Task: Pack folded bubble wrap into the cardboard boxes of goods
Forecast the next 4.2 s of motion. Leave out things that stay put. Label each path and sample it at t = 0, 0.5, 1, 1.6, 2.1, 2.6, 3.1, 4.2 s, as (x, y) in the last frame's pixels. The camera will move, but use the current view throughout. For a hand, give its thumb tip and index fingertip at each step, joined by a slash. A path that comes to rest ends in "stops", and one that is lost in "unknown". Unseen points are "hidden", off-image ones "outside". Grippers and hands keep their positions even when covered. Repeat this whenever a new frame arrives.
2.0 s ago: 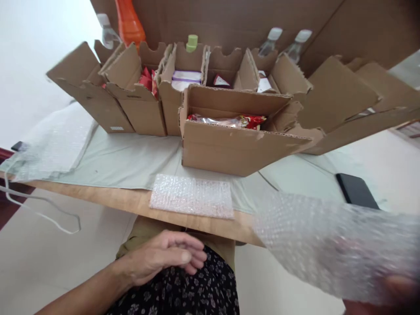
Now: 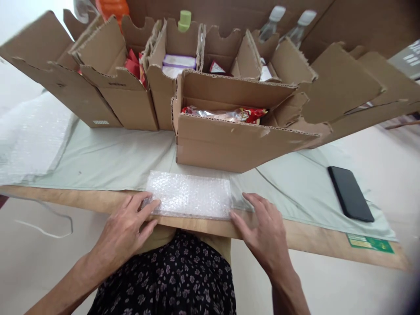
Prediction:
bubble wrap sheet: (189, 195) (189, 195) (157, 185) (154, 177) (152, 181) (153, 180) (156, 188) (169, 220)
left hand: (153, 213)/(159, 202) (147, 203)/(155, 203) (123, 157)/(137, 153) (144, 221)/(156, 210) (137, 206)/(141, 195) (138, 201)/(138, 190) (143, 204)/(144, 193) (170, 224)/(170, 193)
right hand: (231, 210)/(239, 195) (230, 212)/(221, 211) (154, 240)/(154, 225) (165, 208)/(156, 207) (168, 202)/(162, 187) (161, 215)/(153, 206) (165, 209)/(160, 199) (174, 234)/(186, 182)

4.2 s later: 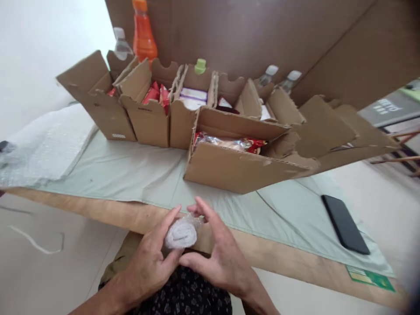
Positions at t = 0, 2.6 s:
left hand: (181, 238)/(184, 206) (219, 222)/(229, 222)

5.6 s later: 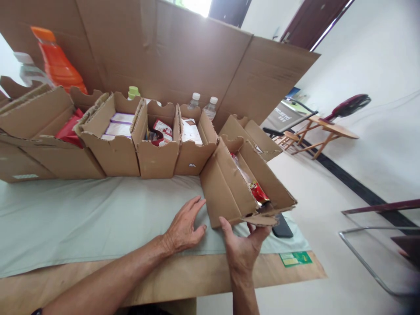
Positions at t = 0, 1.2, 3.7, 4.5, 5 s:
cardboard box with red cracker bag: (244, 186) (178, 124) stops
cardboard box with white carton: (195, 140) (195, 140) (139, 179) (129, 174) (129, 174)
left hand: (201, 227)/(205, 200) (200, 226)/(206, 202) (112, 218)/(98, 195) (54, 218)/(43, 190) outside
right hand: (221, 214)/(264, 207) (213, 163)/(217, 146) (197, 184)/(194, 163) (187, 218)/(194, 202) unknown

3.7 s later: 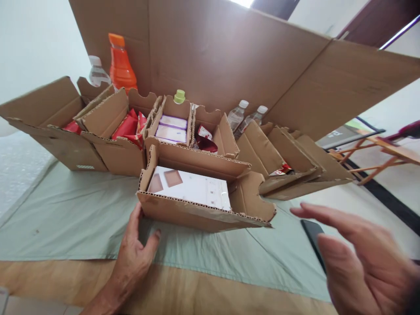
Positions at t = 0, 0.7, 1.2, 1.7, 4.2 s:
bubble wrap sheet: hidden hidden outside (43, 217) (221, 258)
left hand: (157, 226)/(145, 199) (111, 217)/(105, 189) outside (85, 233)/(90, 238) unknown
right hand: (294, 227)/(284, 196) (227, 239)/(231, 220) unknown

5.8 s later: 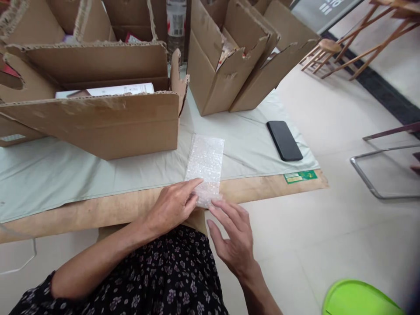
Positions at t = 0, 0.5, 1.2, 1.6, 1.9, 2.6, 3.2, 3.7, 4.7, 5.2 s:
cardboard box with white carton: (105, 103) (105, 103) (105, 103) (105, 103) (105, 103) (105, 103) (105, 103) (105, 103) (105, 103) (126, 112)
bubble wrap sheet: (205, 170) (203, 171) (200, 167) (201, 167) (201, 169) (203, 175) (199, 191) (189, 162) (170, 102) (170, 102)
left hand: (194, 193)/(203, 181) (188, 201)/(199, 197) (189, 193)/(194, 181) (186, 172)/(192, 165) (191, 183)/(195, 172) (193, 187)/(190, 180) (185, 196)/(190, 175) (140, 186)/(144, 173) (119, 186)/(120, 174) (109, 152)/(91, 134)
right hand: (215, 219)/(211, 209) (215, 200)/(209, 196) (215, 188)/(204, 183) (214, 187)/(210, 176) (214, 182)/(207, 175) (211, 180)/(209, 170) (214, 196)/(208, 175) unknown

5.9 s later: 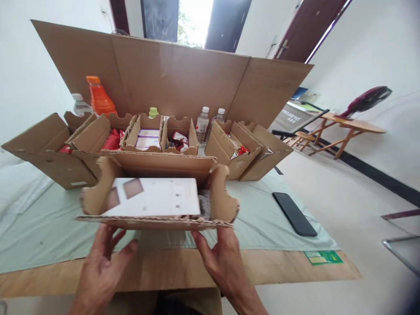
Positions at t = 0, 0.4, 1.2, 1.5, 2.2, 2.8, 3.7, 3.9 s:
cardboard box with white carton: (159, 198) (244, 220) (237, 186) (233, 180) (210, 149) (208, 140) stops
bubble wrap sheet: (204, 205) (273, 234) (250, 209) (236, 207) hidden hidden hidden hidden
left hand: (132, 234)/(120, 211) (193, 223)/(187, 193) (222, 222)/(208, 189) (218, 215)/(208, 182) (203, 205)/(196, 180) (201, 206)/(197, 183) (201, 205)/(201, 184) (199, 203)/(201, 184)
right hand: (200, 228)/(203, 210) (245, 256)/(255, 251) (248, 226)/(251, 211) (239, 221)/(244, 211) (215, 172)/(221, 170) (216, 180)/(214, 170) (194, 160)/(189, 146) (185, 156)/(184, 154)

